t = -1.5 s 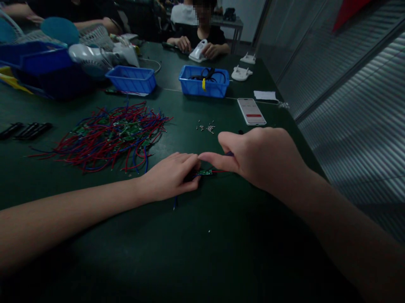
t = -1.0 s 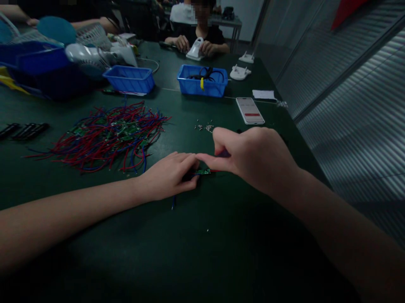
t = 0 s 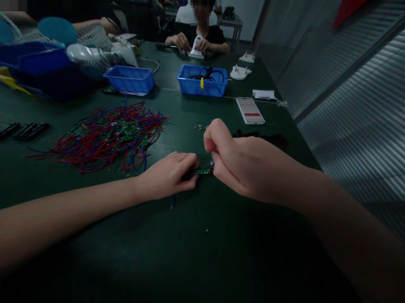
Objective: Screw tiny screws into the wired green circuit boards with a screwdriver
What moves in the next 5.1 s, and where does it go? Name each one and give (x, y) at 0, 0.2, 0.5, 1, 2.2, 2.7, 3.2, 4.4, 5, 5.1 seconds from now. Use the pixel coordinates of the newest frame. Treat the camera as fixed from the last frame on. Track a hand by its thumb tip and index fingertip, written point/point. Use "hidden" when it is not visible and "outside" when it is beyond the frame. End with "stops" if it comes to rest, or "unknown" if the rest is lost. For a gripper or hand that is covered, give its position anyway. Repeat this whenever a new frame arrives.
small blue-purple screwdriver: (217, 157) (218, 158) (227, 156) (223, 161) (218, 152) (220, 158) (221, 159) (216, 158) (217, 154) (226, 158)
right hand: (214, 159)/(204, 142) (207, 161)/(210, 146) (213, 156)/(217, 145) (202, 163)/(223, 148) (216, 155)/(209, 142) (211, 152)/(220, 138) (210, 157)/(224, 150) (211, 157)/(216, 151) (213, 158)/(217, 151) (209, 159)/(225, 152)

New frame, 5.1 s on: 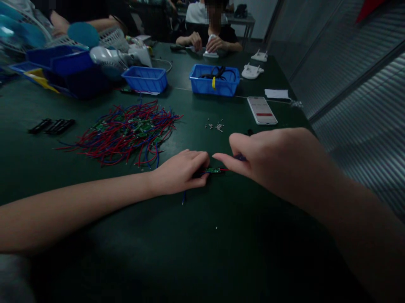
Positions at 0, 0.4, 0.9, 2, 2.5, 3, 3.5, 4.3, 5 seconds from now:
small blue-purple screwdriver: (240, 157) (226, 163) (232, 152) (244, 151) (233, 149) (235, 149) (237, 155) (242, 149) (240, 153)
right hand: (224, 157)/(238, 151) (229, 166)/(222, 154) (230, 157)/(223, 142) (224, 153)/(237, 142) (229, 147)/(226, 138) (231, 147)/(230, 132) (217, 158)/(232, 150) (222, 151)/(236, 140) (221, 158)/(236, 147)

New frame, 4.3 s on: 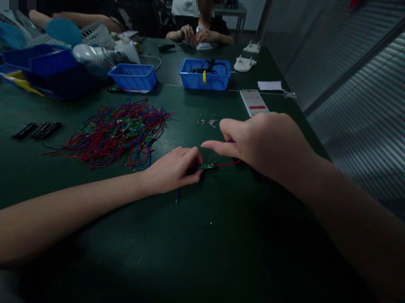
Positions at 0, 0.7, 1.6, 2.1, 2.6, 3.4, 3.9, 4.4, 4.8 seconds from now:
small blue-purple screwdriver: (232, 142) (230, 146) (218, 151) (230, 143) (222, 152) (231, 143) (220, 144) (222, 147) (221, 150)
right hand: (211, 145)/(227, 134) (210, 152)/(227, 141) (210, 154)/(201, 125) (208, 145)/(223, 135) (208, 158)/(209, 141) (206, 152)/(219, 133) (214, 148)/(210, 133) (220, 154)/(210, 137) (206, 152)/(217, 130)

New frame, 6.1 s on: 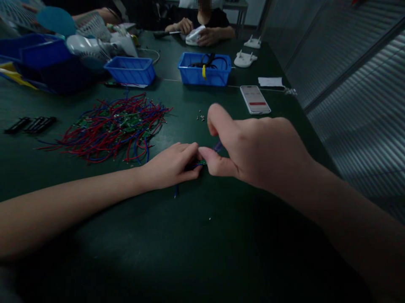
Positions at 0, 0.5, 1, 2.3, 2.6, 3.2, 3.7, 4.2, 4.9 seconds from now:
small blue-purple screwdriver: (219, 147) (224, 143) (224, 139) (217, 145) (222, 149) (217, 144) (221, 143) (230, 138) (228, 142)
right hand: (210, 144)/(217, 125) (205, 146)/(221, 133) (214, 142)/(215, 128) (213, 145)/(203, 120) (205, 145)/(214, 131) (210, 145)/(209, 126) (219, 145)/(210, 124) (212, 136)/(225, 128) (212, 140)/(220, 128)

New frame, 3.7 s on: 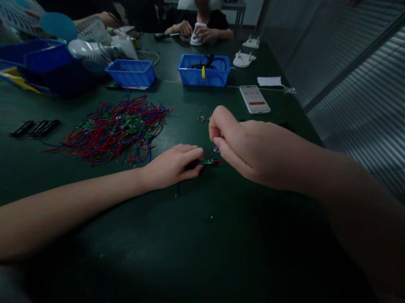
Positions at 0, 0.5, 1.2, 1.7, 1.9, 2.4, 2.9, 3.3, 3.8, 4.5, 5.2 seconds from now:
small blue-purple screwdriver: (221, 142) (231, 137) (229, 141) (223, 139) (221, 151) (224, 148) (223, 146) (223, 145) (218, 149) (220, 155) (220, 149)
right hand: (219, 144)/(210, 124) (212, 136)/(225, 128) (212, 139)/(220, 127) (211, 145)/(216, 130) (207, 148)/(218, 136) (206, 146)/(219, 139) (206, 148)/(205, 135) (206, 140)/(226, 136) (206, 143)/(215, 134) (205, 157)/(218, 141) (214, 147)/(218, 138)

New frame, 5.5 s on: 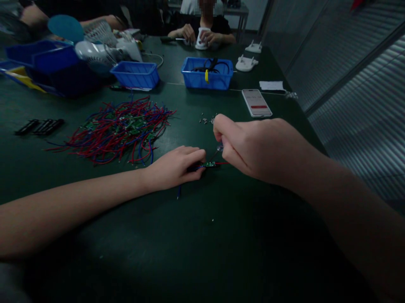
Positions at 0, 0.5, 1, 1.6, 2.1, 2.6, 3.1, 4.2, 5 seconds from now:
right hand: (223, 142)/(217, 128) (210, 147)/(223, 135) (212, 149)/(223, 140) (212, 150)/(220, 139) (218, 149)/(216, 137) (218, 151)/(207, 131) (216, 145)/(219, 128) (215, 145)/(218, 126) (221, 145)/(216, 133)

